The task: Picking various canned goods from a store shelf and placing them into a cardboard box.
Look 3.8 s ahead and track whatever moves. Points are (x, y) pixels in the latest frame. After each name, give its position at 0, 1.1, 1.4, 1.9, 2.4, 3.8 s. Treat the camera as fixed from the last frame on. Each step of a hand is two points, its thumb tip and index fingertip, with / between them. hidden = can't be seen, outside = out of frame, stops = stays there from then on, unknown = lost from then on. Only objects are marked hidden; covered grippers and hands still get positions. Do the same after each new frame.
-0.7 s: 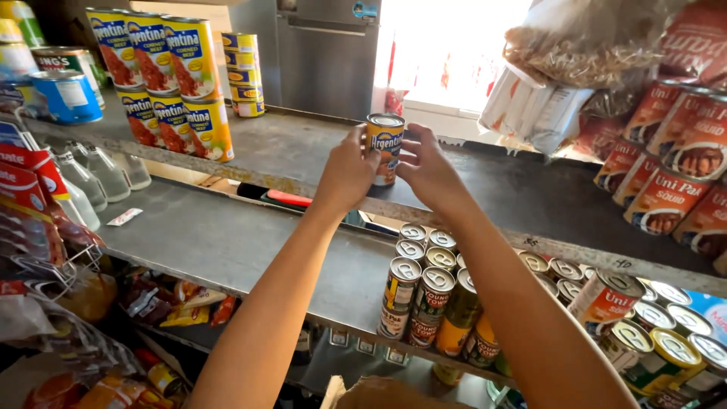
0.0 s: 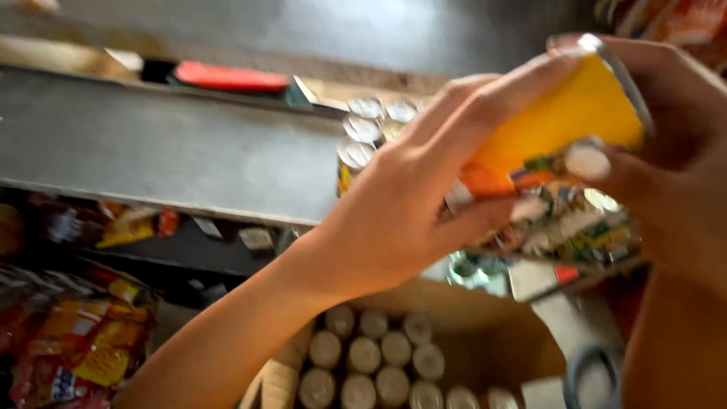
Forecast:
yellow-orange Argentina can: (551, 127) (473, 315) (467, 315) (449, 321) (460, 335) hidden
orange and white Uni Pak can: (586, 162) (586, 162) (586, 162) (586, 162) (586, 162) (629, 279)
left hand: (496, 192)/(515, 71) (439, 302)/(450, 298) (435, 311)/(440, 307) (428, 318)/(434, 312) (468, 302)/(491, 285) (559, 299)/(623, 250)
right hand: (566, 146)/(582, 58) (478, 337)/(484, 293) (469, 337)/(474, 296) (459, 343)/(461, 309) (484, 339)/(485, 319) (628, 290)/(667, 245)

